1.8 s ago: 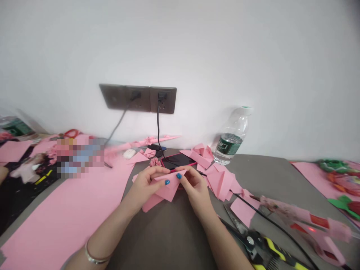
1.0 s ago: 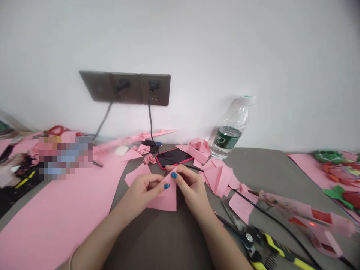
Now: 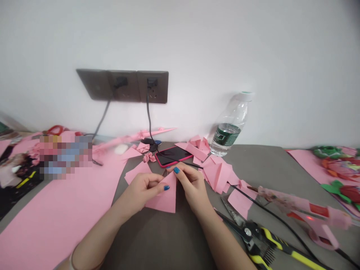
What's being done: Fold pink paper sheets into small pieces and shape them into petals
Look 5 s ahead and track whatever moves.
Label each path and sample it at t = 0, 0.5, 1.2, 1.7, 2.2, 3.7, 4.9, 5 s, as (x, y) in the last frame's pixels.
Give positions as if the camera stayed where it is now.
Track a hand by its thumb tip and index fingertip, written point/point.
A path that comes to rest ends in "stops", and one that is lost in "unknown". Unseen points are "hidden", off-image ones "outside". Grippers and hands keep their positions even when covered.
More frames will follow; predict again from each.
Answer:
folded pink paper: (165, 195) (164, 189) (161, 187) (173, 177) (172, 177) (172, 176) (171, 177) (170, 177)
left hand: (169, 183)/(161, 196) (166, 177)/(161, 187) (156, 168)/(156, 172) (157, 170)/(157, 169) (154, 171)/(155, 170) (155, 167)/(156, 167) (151, 165)/(151, 165) (151, 164)/(150, 164)
right hand: (174, 167)/(167, 172) (171, 169)/(171, 176) (163, 177)/(169, 182) (175, 167)/(175, 170) (175, 167)/(174, 170) (175, 168)/(174, 169) (174, 168)/(172, 171) (174, 168)/(172, 172)

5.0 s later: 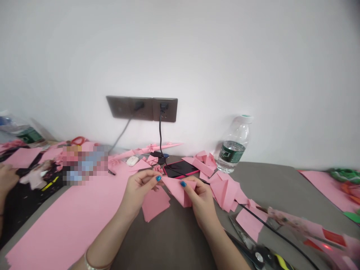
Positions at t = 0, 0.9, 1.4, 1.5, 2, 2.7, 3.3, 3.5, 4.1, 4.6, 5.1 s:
left hand: (161, 175)/(160, 176) (166, 180)/(170, 178) (166, 180)/(171, 178) (165, 179)/(171, 179) (161, 177)/(165, 176) (162, 176)/(165, 179) (163, 181)/(164, 179) (164, 179)/(164, 180) (167, 180)/(168, 180) (165, 179)/(166, 181) (158, 176)/(163, 179)
right hand: (182, 181)/(179, 185) (180, 182)/(179, 186) (181, 181)/(180, 186) (181, 181)/(181, 186) (180, 182)/(180, 189) (182, 182)/(182, 189) (182, 182)/(182, 190) (182, 182)/(182, 190) (184, 183)/(182, 190) (183, 184)/(182, 192) (181, 185)/(180, 192)

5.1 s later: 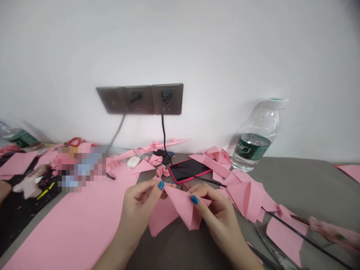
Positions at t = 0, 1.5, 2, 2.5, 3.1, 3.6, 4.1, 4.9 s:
folded pink paper: (185, 205) (187, 206) (188, 207) (189, 206) (178, 215) (178, 215) (183, 244) (220, 211)
left hand: (163, 182)/(169, 185) (175, 189)/(174, 202) (173, 189)/(173, 202) (174, 190)/(173, 203) (170, 185)/(166, 202) (172, 185)/(166, 201) (183, 199)/(168, 214) (182, 213)/(164, 223)
right hand: (193, 193)/(193, 203) (190, 194)/(192, 202) (191, 194)/(191, 202) (191, 192)/(192, 202) (186, 202)/(196, 215) (186, 200)/(194, 214) (190, 202)/(194, 216) (232, 175)/(230, 191)

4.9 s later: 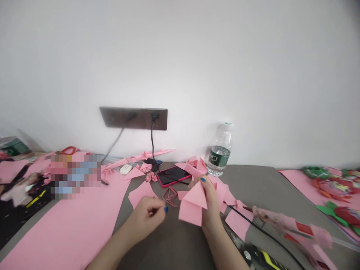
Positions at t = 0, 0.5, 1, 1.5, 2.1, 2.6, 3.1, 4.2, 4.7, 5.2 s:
folded pink paper: (193, 204) (173, 207) (164, 198) (174, 200) (169, 207) (170, 212) stops
left hand: (165, 207)/(151, 214) (166, 199)/(154, 209) (165, 191)/(162, 203) (173, 203)/(167, 220) (161, 193)/(159, 211) (161, 193)/(156, 213) (163, 194)/(157, 214) (161, 196)/(160, 213) (160, 196)/(158, 215) (163, 197)/(162, 214)
right hand: (201, 177)/(201, 189) (187, 181)/(185, 194) (170, 193)/(175, 204) (177, 190)/(178, 198) (173, 195)/(175, 206) (172, 198)/(176, 208) (172, 198)/(174, 211) stops

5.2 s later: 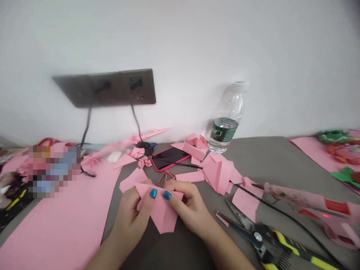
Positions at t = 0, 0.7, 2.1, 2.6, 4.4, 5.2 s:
folded pink paper: (161, 206) (162, 204) (155, 216) (156, 217) (198, 188) (163, 187)
left hand: (154, 189)/(155, 209) (157, 193)/(160, 204) (151, 183)/(141, 204) (134, 173)/(132, 194) (164, 198)/(146, 217) (166, 191)/(166, 199)
right hand: (162, 191)/(168, 205) (163, 192)/(168, 203) (159, 200)/(175, 211) (157, 200)/(175, 212) (203, 161)/(199, 174) (168, 179)/(169, 186)

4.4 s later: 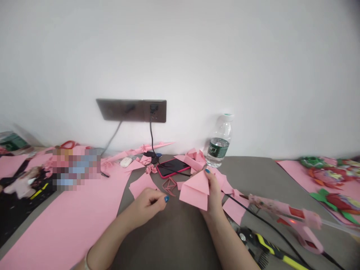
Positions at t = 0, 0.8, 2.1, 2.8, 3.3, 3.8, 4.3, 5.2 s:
folded pink paper: (196, 191) (168, 187) (166, 193) (172, 189) (169, 197) (171, 191) (172, 190) (175, 185)
left hand: (169, 194)/(154, 209) (171, 190)/(169, 198) (168, 191)/(157, 203) (169, 188)/(158, 201) (172, 192)/(164, 203) (172, 191)/(160, 203) (171, 190)/(157, 201) (169, 190)/(158, 201)
right hand: (200, 169)/(197, 180) (173, 180)/(173, 186) (170, 183)/(171, 196) (177, 180)/(179, 190) (173, 184)/(177, 196) (175, 180)/(179, 191) (175, 179)/(179, 190) (179, 177)/(181, 186)

